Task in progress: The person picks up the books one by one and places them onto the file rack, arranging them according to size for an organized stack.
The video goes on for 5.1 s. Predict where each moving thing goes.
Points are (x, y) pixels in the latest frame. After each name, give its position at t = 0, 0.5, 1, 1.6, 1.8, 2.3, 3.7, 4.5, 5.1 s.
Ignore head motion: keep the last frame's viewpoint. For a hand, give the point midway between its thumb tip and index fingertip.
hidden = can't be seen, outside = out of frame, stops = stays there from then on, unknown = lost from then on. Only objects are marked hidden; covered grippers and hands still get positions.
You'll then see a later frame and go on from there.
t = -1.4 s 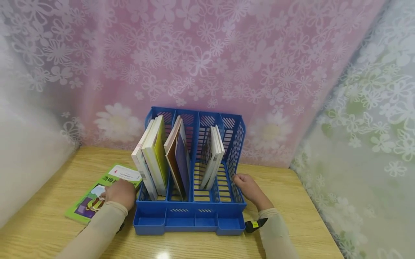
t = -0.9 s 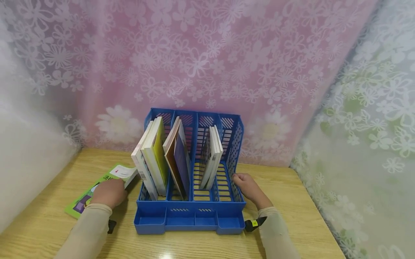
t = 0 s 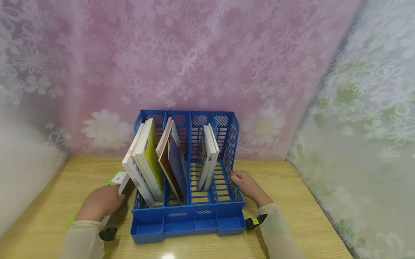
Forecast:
green paperback book: (112, 191) (112, 174) (113, 170) (114, 177) (115, 177) (116, 178) (123, 179) (113, 171) (96, 155)
left hand: (124, 195) (120, 169) (119, 163) (118, 175) (118, 175) (120, 175) (128, 181) (116, 172) (98, 158)

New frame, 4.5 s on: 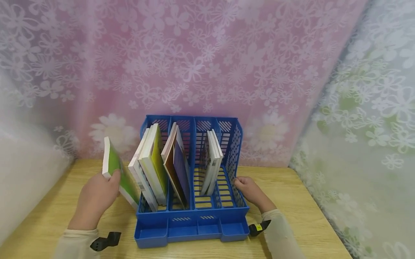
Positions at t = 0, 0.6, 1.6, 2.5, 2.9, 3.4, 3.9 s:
green paperback book: (119, 173) (103, 158) (62, 145) (188, 154) (197, 150) (203, 153) (208, 157)
left hand: (122, 175) (106, 161) (62, 165) (190, 173) (201, 165) (209, 159) (213, 158)

